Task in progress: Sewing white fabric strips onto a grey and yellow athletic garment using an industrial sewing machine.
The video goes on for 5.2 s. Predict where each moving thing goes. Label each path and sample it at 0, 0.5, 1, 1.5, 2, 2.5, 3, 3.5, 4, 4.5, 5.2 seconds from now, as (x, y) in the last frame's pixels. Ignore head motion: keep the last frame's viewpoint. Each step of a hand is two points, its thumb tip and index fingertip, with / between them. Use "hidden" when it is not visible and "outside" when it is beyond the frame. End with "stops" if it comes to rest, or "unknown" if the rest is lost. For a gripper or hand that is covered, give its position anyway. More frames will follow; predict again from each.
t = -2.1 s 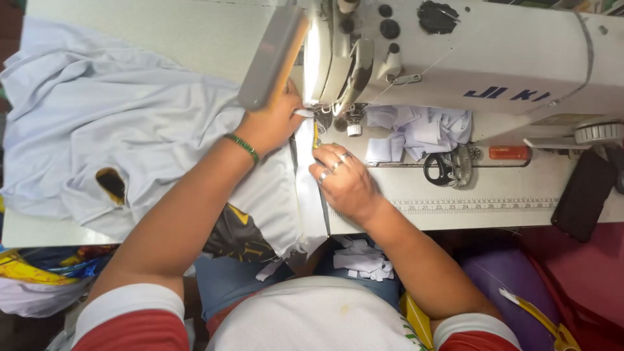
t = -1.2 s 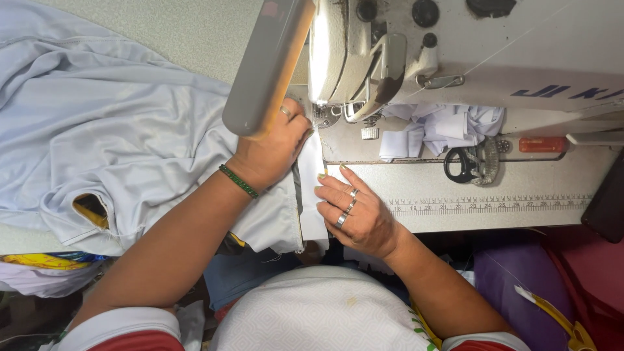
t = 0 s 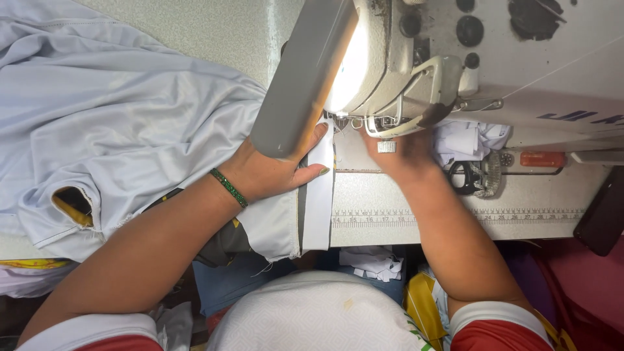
left hand: (320, 168)/(325, 125) (319, 167)/(322, 129) (319, 170)/(321, 132) (321, 189)/(321, 148) (318, 177)/(318, 139) (316, 174)/(320, 135) (319, 172)/(326, 128) (319, 171)/(321, 128) (320, 168)/(322, 126) (320, 170)/(322, 126) (318, 172)/(319, 130)
right hand: (329, 136)/(345, 120) (327, 117)/(352, 92) (348, 113)/(343, 99) (345, 154)/(345, 151) (358, 145)/(359, 140) (364, 122)/(372, 113) (340, 123)/(349, 130) (397, 113)/(386, 110) (561, 157)/(554, 176) (482, 168)/(479, 157) (316, 236)/(322, 203)

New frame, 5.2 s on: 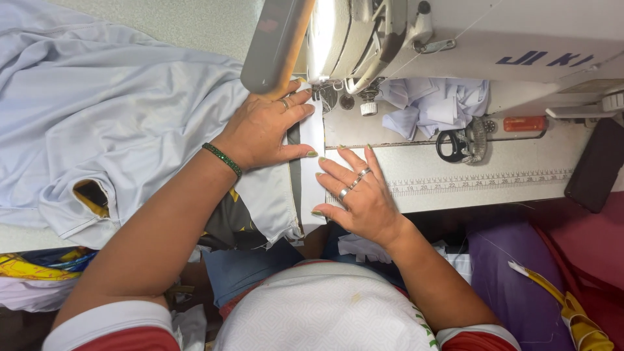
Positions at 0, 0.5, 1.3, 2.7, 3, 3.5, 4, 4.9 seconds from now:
grey and yellow athletic garment: (141, 132) (134, 124) (143, 134) (137, 110) (125, 107) (140, 129) (143, 130) (146, 112)
white fabric strip: (312, 164) (315, 161) (306, 167) (315, 150) (316, 149) (344, 137) (351, 131) (338, 140)
left hand: (311, 150)/(309, 112) (310, 106)/(298, 47) (307, 179)/(311, 174) (311, 125)/(301, 68) (305, 102)/(290, 21) (275, 160)/(275, 160) (317, 200)/(319, 161) (312, 186)/(320, 145)
right hand: (313, 209)/(317, 178) (318, 168)/(314, 131) (330, 168)/(336, 146) (329, 157)/(315, 141) (331, 124)/(322, 102) (360, 162)/(364, 150) (323, 174)/(321, 176) (354, 162)/(355, 161)

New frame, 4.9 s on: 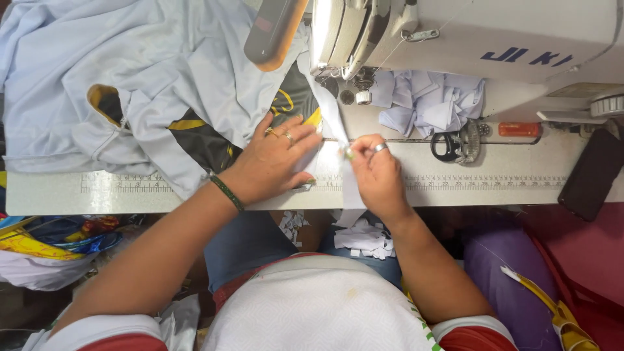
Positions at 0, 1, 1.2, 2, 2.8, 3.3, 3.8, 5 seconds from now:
grey and yellow athletic garment: (161, 93) (172, 85) (175, 83) (173, 85) (171, 81) (158, 83) (168, 74) (171, 72)
white fabric strip: (337, 132) (314, 136) (313, 136) (310, 145) (313, 141) stops
left hand: (311, 176)/(320, 136) (303, 161)/(315, 156) (301, 150)/(315, 136) (305, 138)/(307, 116) (310, 142)/(310, 118) (311, 131)/(308, 126) (306, 135)/(309, 129) (296, 131)/(312, 129)
right hand: (352, 154)/(352, 152) (320, 173)/(321, 147) (316, 178)/(320, 153) (322, 164)/(320, 144) (322, 153)/(321, 143) (318, 134)/(324, 116) (318, 152)/(319, 127) (319, 154)/(320, 132)

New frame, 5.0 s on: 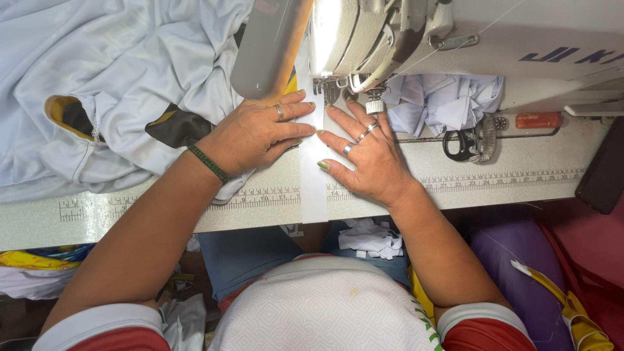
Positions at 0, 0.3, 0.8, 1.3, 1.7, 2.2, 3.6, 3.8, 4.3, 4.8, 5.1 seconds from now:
grey and yellow athletic garment: (141, 98) (139, 100) (128, 99) (128, 98) (123, 104) (106, 105) (106, 105) (106, 105) (106, 105) (106, 105) (106, 94)
white fabric strip: (313, 141) (312, 142) (317, 119) (326, 137) (326, 137) (326, 137) (314, 130) (312, 134) (310, 135) (291, 284) hidden
large black tailor's scissors: (470, 140) (470, 140) (470, 140) (470, 140) (470, 140) (470, 140) (515, 221) (439, 170) (389, 122) (454, 163) (461, 145)
left hand: (294, 137)/(312, 134) (290, 132)/(309, 130) (295, 86)/(313, 90) (122, 168)/(117, 153) (32, 138)/(52, 111) (299, 160)/(305, 139) (348, 175)/(330, 141) (310, 163)/(321, 151) (315, 160)/(320, 158) (290, 279)/(308, 266) (101, 133)/(74, 80)
right hand: (322, 164)/(321, 138) (321, 155)/(322, 134) (391, 78)/(388, 64) (324, 210)/(316, 199) (382, 164)/(376, 157) (519, 169)/(516, 158) (558, 258)/(528, 221) (483, 210)/(452, 168) (427, 165)/(404, 119) (483, 215)/(480, 167) (490, 200)/(480, 163)

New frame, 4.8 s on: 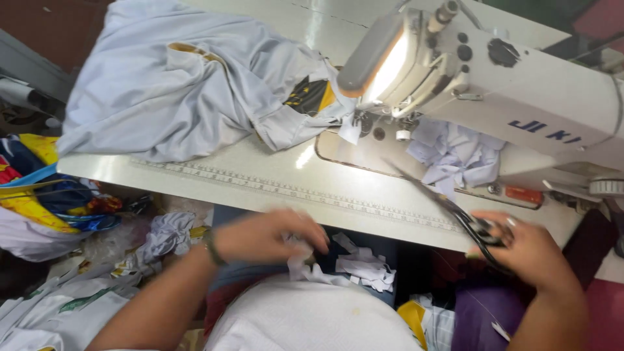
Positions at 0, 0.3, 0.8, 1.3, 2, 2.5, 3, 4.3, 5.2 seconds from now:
grey and yellow athletic garment: (200, 93) (204, 84) (208, 92) (213, 139) (233, 152) (235, 150) (232, 146) (230, 149) (242, 137)
large black tailor's scissors: (453, 210) (461, 197) stops
left hand: (310, 253)/(325, 249) (198, 106)/(201, 65) (187, 106)/(193, 98) (263, 277)/(271, 280) (344, 162)/(355, 149) (361, 162)/(361, 160) (339, 145)/(341, 144) (360, 148)/(358, 145) (341, 151)/(348, 134)
right hand: (473, 256)/(475, 216) (480, 248)/(475, 214) (309, 145)/(303, 103) (380, 159)/(379, 151) (370, 171)/(378, 149) (358, 194)/(368, 173) (358, 154)/(358, 137) (347, 186)/(351, 174) (351, 167)/(352, 142)

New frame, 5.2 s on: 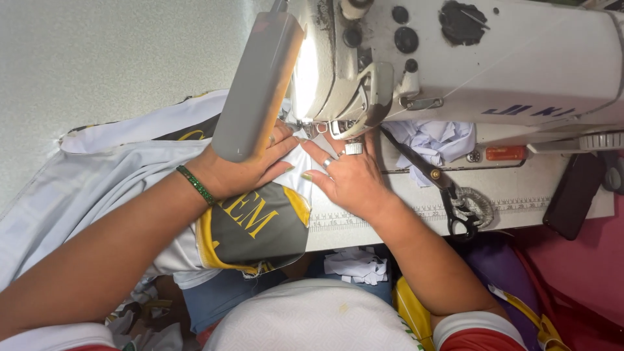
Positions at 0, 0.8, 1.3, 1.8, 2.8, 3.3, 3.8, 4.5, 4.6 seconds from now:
grey and yellow athletic garment: (156, 185) (160, 194) (148, 245) (148, 245) (133, 235) (152, 213) (166, 205) stops
white fabric strip: hidden (388, 110) (368, 188) (337, 238) (295, 215) (300, 196) stops
left hand: (288, 163)/(292, 139) (283, 157)/(296, 147) (355, 190)/(379, 198) (352, 197)/(362, 173) (285, 162)/(295, 151) (299, 139)/(297, 138) (298, 135)/(295, 138) (302, 176)/(300, 149) (299, 183)/(296, 148)
right hand: (305, 178)/(300, 145) (371, 121)/(377, 119) (361, 251)/(347, 259) (365, 260)/(361, 256) (312, 240)/(293, 230) (309, 211)/(304, 207) (312, 211)/(307, 204) (309, 212)/(299, 203) (312, 209)/(300, 201)

